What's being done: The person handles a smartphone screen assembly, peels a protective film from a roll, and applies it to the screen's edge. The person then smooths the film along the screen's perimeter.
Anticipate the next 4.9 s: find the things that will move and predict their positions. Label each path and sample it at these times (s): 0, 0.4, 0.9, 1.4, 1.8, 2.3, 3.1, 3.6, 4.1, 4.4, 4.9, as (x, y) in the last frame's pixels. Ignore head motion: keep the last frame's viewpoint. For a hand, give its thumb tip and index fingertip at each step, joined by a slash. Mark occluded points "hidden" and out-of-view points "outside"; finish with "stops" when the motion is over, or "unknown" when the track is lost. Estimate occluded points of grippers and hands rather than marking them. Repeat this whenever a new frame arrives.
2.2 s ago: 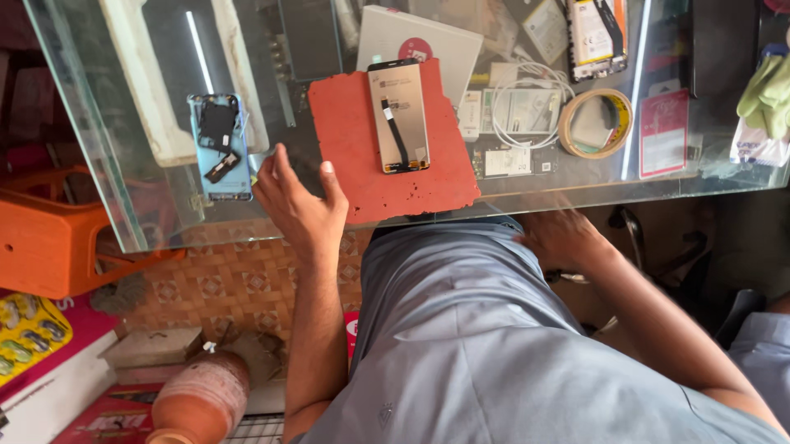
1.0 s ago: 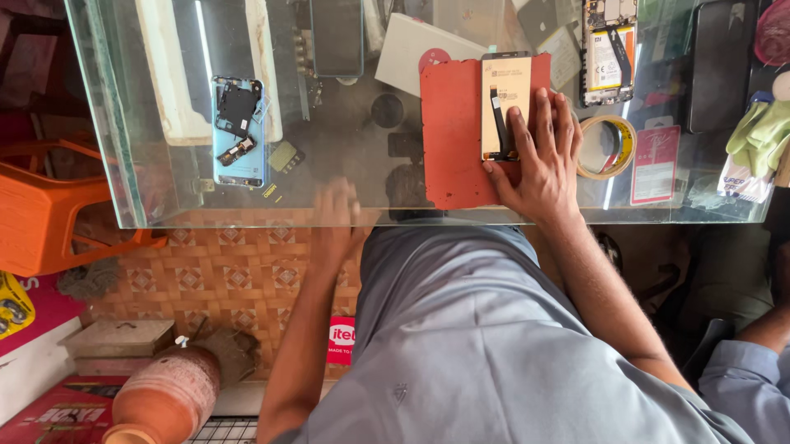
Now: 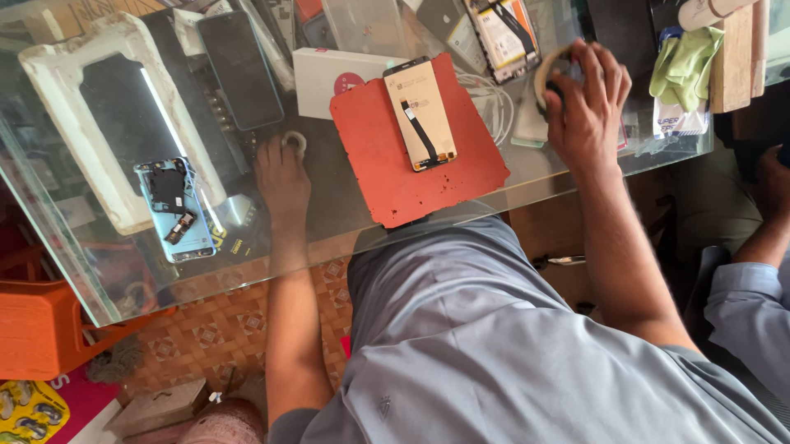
small white tape roll: (294, 143) (323, 228) (388, 274) (493, 233) (507, 244) (511, 231) (517, 226) (517, 218) (513, 217) (522, 217) (524, 217)
left hand: (298, 152)/(291, 142) (334, 230)/(320, 221) (384, 285)/(384, 238) (510, 248)/(486, 229) (522, 250)/(509, 235) (521, 259)/(515, 230) (514, 243)/(515, 226) (521, 242)/(517, 223) (506, 221)/(514, 209) (515, 217)/(521, 206) (522, 222)/(522, 209)
right hand: (546, 92)/(558, 73) (532, 121)/(539, 97) (499, 196)/(511, 163) (553, 228)/(548, 203) (513, 262)/(530, 226) (524, 251)/(536, 232) (529, 247)/(539, 219) (538, 228)/(545, 227) (561, 203)/(571, 204) (564, 203)/(573, 205) (570, 195)/(600, 203)

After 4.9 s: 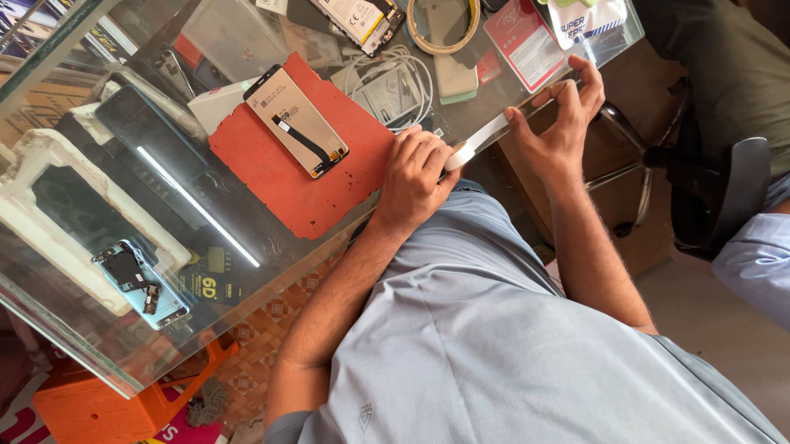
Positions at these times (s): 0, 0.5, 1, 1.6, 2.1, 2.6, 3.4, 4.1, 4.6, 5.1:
left hand: (459, 163)/(449, 151) (466, 164)/(452, 145) (457, 161)/(463, 133) (450, 165)/(463, 138) stops
right hand: (509, 112)/(540, 106) (508, 148)/(500, 113) (479, 170)/(470, 136) (503, 148)/(489, 118) (480, 166)/(467, 135) (485, 156)/(473, 129) (522, 147)/(510, 107) (484, 160)/(477, 139) stops

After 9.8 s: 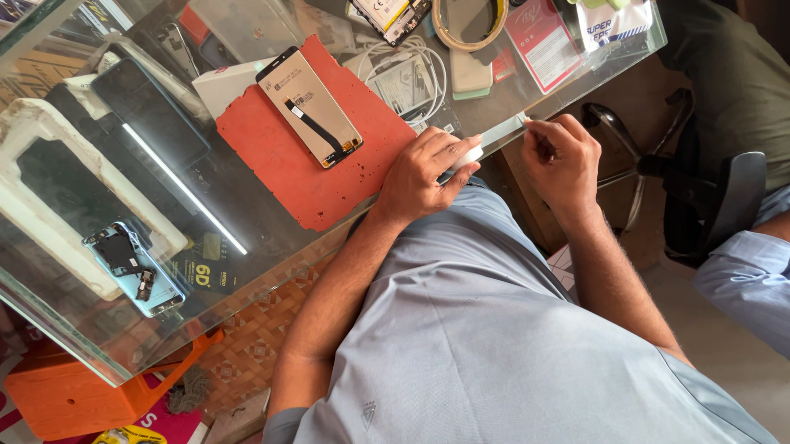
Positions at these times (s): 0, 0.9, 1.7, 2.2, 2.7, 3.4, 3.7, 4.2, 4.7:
small white tape roll: (465, 158) (467, 157) (469, 158) (470, 162) (438, 175) (403, 170) (437, 182) (485, 133) hidden
left hand: (477, 166)/(479, 135) (478, 167)/(481, 136) (480, 169)/(484, 136) (483, 174)/(482, 143) (433, 184)/(434, 169) (400, 163)/(383, 152) (405, 157)/(425, 140) (312, 128)/(303, 113) (304, 117)/(277, 96)
right hand: (527, 135)/(528, 122) (531, 147)/(529, 134) (493, 161)/(489, 142) (516, 169)/(514, 156) (527, 125)/(531, 119) (412, 194)/(407, 157) (458, 200)/(453, 180) (501, 134)/(500, 143) (513, 148)/(517, 130)

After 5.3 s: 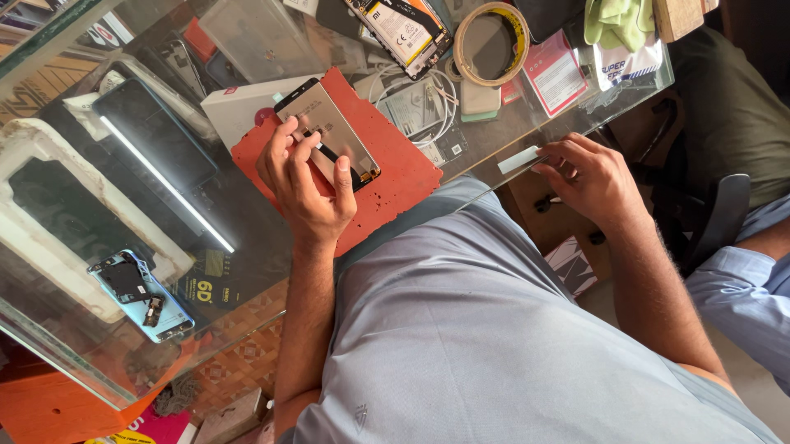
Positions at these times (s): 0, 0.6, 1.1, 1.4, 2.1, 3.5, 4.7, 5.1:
smartphone screen assembly: (328, 133) (328, 133) (328, 133) (328, 133) (328, 133) (328, 133) (350, 143) (341, 147)
left hand: (342, 156)/(316, 134) (343, 156)/(316, 136) (345, 156)/(319, 136) (347, 157)/(321, 137) (435, 213)/(436, 194) (435, 234)/(427, 236) (333, 173)/(366, 120) (346, 179)/(343, 115)
right hand: (538, 171)/(540, 151) (540, 156)/(542, 148) (542, 158)/(550, 149) (551, 167)/(558, 161) (446, 199)/(442, 200) (437, 235)/(437, 228) (538, 177)/(552, 143) (540, 173)/(547, 143)

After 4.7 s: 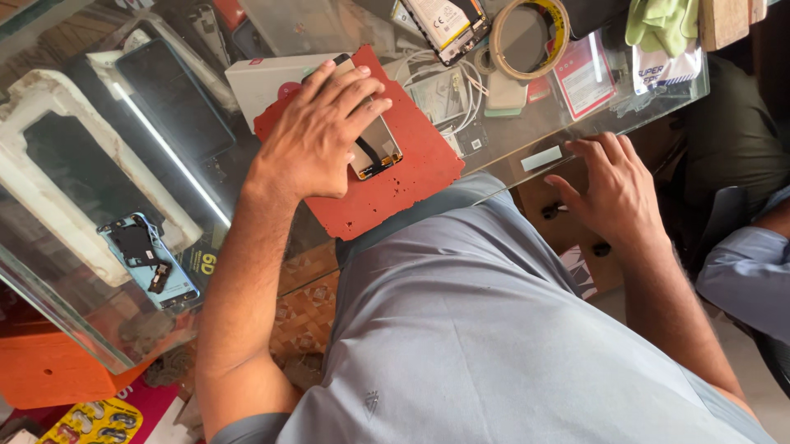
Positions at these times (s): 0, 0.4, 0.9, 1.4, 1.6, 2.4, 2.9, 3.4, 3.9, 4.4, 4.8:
smartphone screen assembly: (362, 126) (353, 129) (344, 144) (344, 150) (346, 151) (360, 172) (438, 205) (453, 212) (462, 207) stops
short white tape strip: (541, 158) (541, 158) (541, 158) (541, 158) (539, 157) (534, 164) (526, 90) (451, 163) (458, 174) (461, 160) (466, 166)
left hand: (342, 153)/(383, 102) (355, 162)/(360, 94) (363, 172)/(346, 108) (363, 174)/(345, 124) (366, 174)/(346, 128) (372, 169)/(364, 119) (440, 185)/(424, 134) (445, 174)/(448, 162) (442, 175)/(452, 167) (471, 210)/(445, 167) (448, 188)/(431, 159)
right hand: (550, 181)/(569, 149) (553, 178)/(564, 148) (551, 175)/(568, 147) (550, 169)/(564, 147) (551, 166)/(563, 148) (559, 168)/(565, 163) (536, 124)/(546, 121) (499, 162)/(484, 161) (518, 195)/(526, 138) (496, 147)/(502, 145) (499, 143)/(505, 144)

